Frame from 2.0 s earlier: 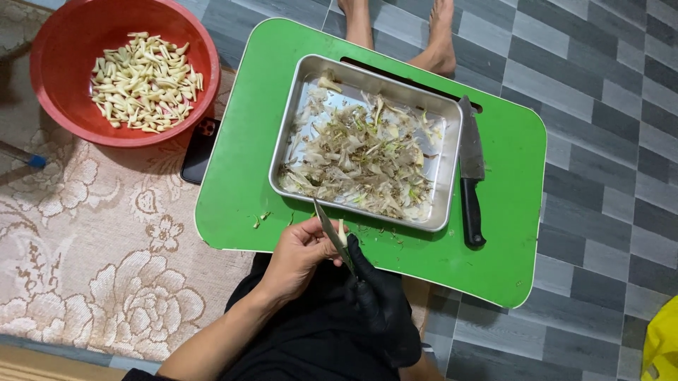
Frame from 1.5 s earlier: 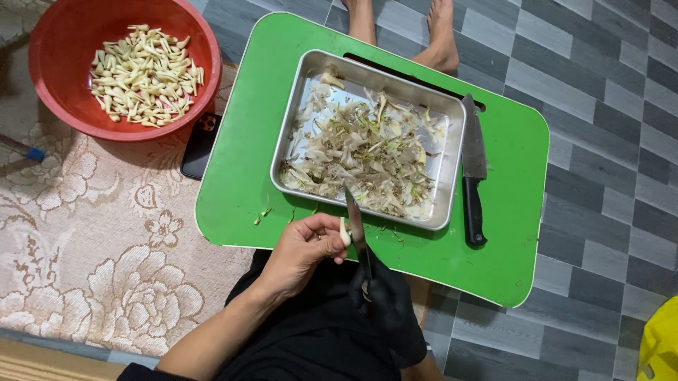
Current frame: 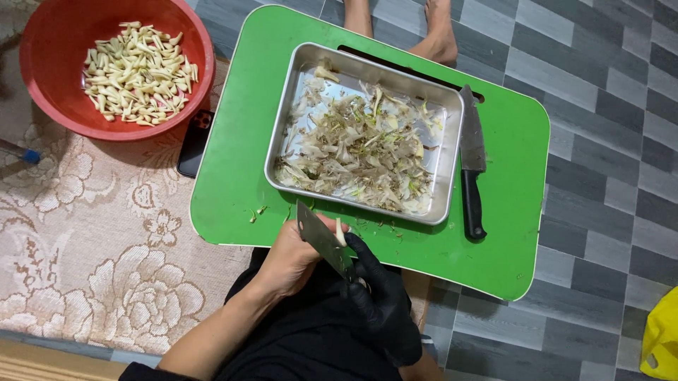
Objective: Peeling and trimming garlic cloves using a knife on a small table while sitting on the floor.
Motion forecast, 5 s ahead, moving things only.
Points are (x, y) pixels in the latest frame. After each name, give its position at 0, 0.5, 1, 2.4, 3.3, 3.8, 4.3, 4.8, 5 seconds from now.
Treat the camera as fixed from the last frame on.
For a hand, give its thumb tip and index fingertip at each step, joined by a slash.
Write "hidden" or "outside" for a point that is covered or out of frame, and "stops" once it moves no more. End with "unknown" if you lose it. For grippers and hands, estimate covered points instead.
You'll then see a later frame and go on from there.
cleaver with wooden handle: (329, 246) (335, 242) (344, 235) (368, 231) (341, 239) (346, 240) (356, 233) (342, 231) (357, 233)
right hand: (350, 285)/(351, 241) (356, 281)/(351, 241) (360, 279)/(353, 240) (376, 273)/(364, 243) (361, 282)/(356, 243) (362, 283)/(354, 246) (371, 275)/(360, 241) (360, 281)/(356, 240) (372, 274)/(368, 237)

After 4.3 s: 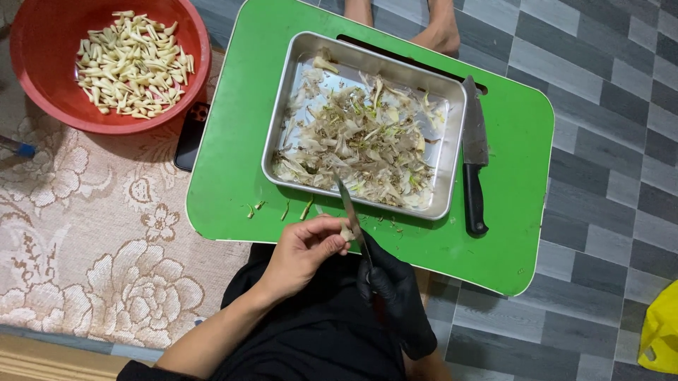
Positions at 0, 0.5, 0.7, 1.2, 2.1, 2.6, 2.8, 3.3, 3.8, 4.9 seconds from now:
cleaver with wooden handle: (356, 228) (342, 225) (357, 228) (343, 239) (351, 228) (335, 237) (333, 237) (350, 225) (338, 237) (357, 230)
left hand: (344, 241)/(354, 228) (342, 240)/(349, 223) (340, 240)/(344, 221) (342, 242)/(348, 224) (343, 241)/(344, 233) (337, 239)/(343, 229) (337, 239)/(343, 228) (341, 240)/(343, 230) (339, 238)/(345, 226) (343, 243)/(340, 224)
right hand: (370, 270)/(360, 235) (359, 275)/(355, 234) (372, 269)/(368, 231) (371, 274)/(376, 222) (373, 271)/(366, 233) (365, 281)/(359, 235) (366, 282)/(356, 240) (369, 273)/(363, 232) (359, 281)/(358, 233) (369, 272)/(353, 245)

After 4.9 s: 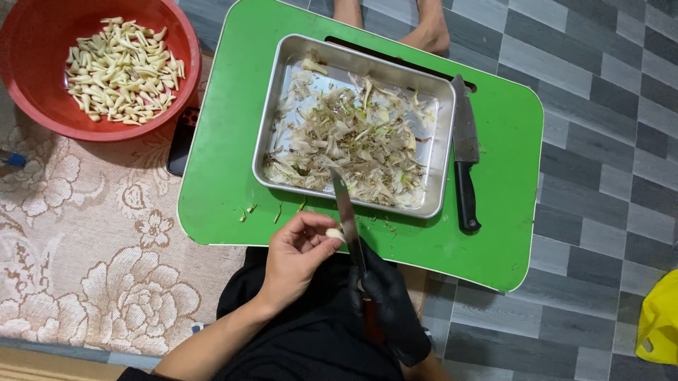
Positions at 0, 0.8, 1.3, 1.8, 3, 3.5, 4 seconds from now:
cleaver with wooden handle: (351, 231) (338, 238) (374, 228) (420, 196) (325, 240) (341, 237) (336, 236)
right hand: (363, 272)/(348, 246) (355, 279)/(346, 240) (377, 266)/(361, 274) (413, 241)/(412, 202) (347, 279)/(342, 239) (360, 276)/(356, 231) (359, 276)/(351, 237)

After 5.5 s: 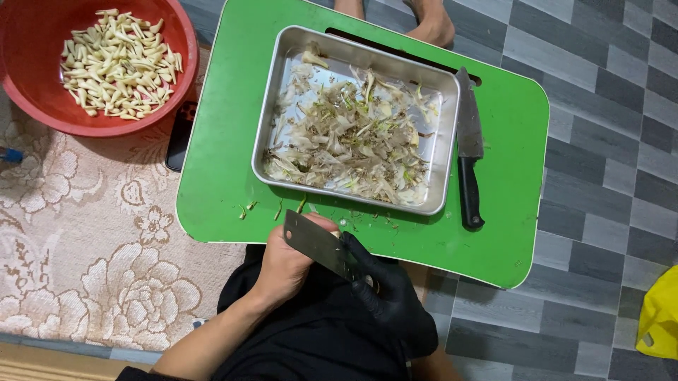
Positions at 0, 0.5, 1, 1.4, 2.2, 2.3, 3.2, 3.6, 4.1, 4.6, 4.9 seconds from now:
cleaver with wooden handle: (326, 250) (320, 247) (322, 234) (435, 212) (488, 170) (490, 182) (463, 206) (366, 238) (363, 234) (403, 218) (350, 244)
garlic clove: (314, 58) (314, 58) (314, 58) (314, 58) hidden hidden (366, 136) (387, 224) (379, 227) (375, 231) (379, 236)
left hand: (330, 246)/(332, 231) (329, 250)/(330, 240) (335, 253)/(334, 247) (237, 200)/(228, 196) (309, 68)/(314, 59) (311, 63)/(314, 54) (358, 135)/(364, 132) (376, 227)/(374, 218) (366, 240)/(363, 228) (365, 239)/(364, 233) (372, 244)/(368, 234)
right hand: (356, 286)/(347, 243) (350, 282)/(344, 239) (347, 274)/(348, 235) (421, 244)/(424, 204) (458, 198)/(451, 203) (458, 213)/(454, 210) (431, 240)/(423, 218) (387, 275)/(388, 219) (381, 273)/(384, 225) (406, 256)/(384, 253) (377, 284)/(386, 226)

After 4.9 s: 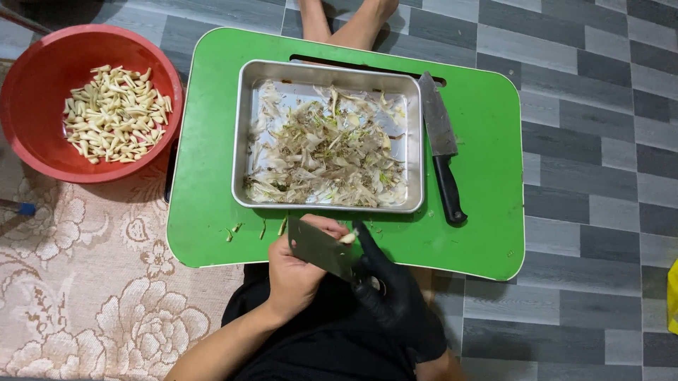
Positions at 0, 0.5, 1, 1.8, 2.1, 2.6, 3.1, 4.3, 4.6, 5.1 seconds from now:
cleaver with wooden handle: (327, 252) (340, 244) (362, 235) (348, 237) (325, 244) (341, 237) (338, 233) (316, 240) stops
garlic clove: (346, 239) (348, 241) (347, 250) (324, 239) (332, 237) (329, 242) (331, 241) (331, 229) (325, 230) hidden
left hand: (344, 249)/(338, 239) (336, 255)/(332, 249) (342, 270)/(342, 262) (320, 247)/(316, 240) (321, 255)/(318, 247) (324, 256)/(323, 254) (327, 260)/(327, 256) (317, 237)/(318, 225) (316, 241)/(314, 227) (315, 253)/(309, 252)
right hand: (357, 288)/(362, 231) (364, 283)/(358, 236) (384, 275)/(361, 261) (361, 278)/(357, 226) (347, 283)/(344, 233) (359, 284)/(352, 232) (356, 277)/(345, 236) (344, 277)/(345, 227) (344, 281)/(339, 230) (342, 280)/(337, 232)

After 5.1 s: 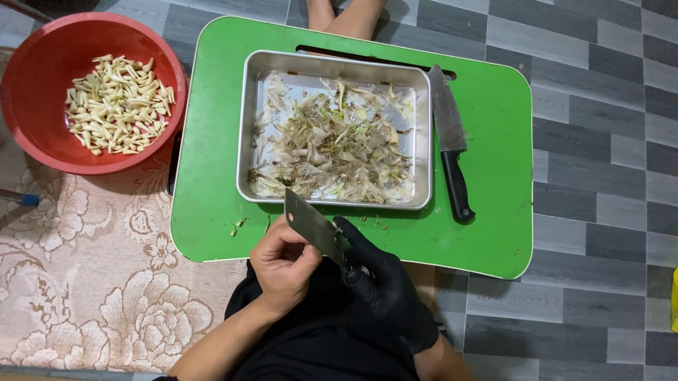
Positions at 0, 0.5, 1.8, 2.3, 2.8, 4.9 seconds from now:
cleaver with wooden handle: (322, 233) (322, 216) (372, 201) (380, 191) (400, 191) hidden
garlic clove: hidden hidden (319, 223) (336, 236) (341, 250) hidden
left hand: (319, 248)/(313, 247) (325, 248)/(324, 248) (312, 228)/(306, 220) (330, 237)/(332, 224) (333, 249)/(327, 243) (246, 248)/(241, 247)
right hand: (346, 276)/(342, 227) (350, 254)/(348, 218) (379, 241)/(366, 230) (351, 253)/(365, 204) (372, 238)/(377, 183) unknown

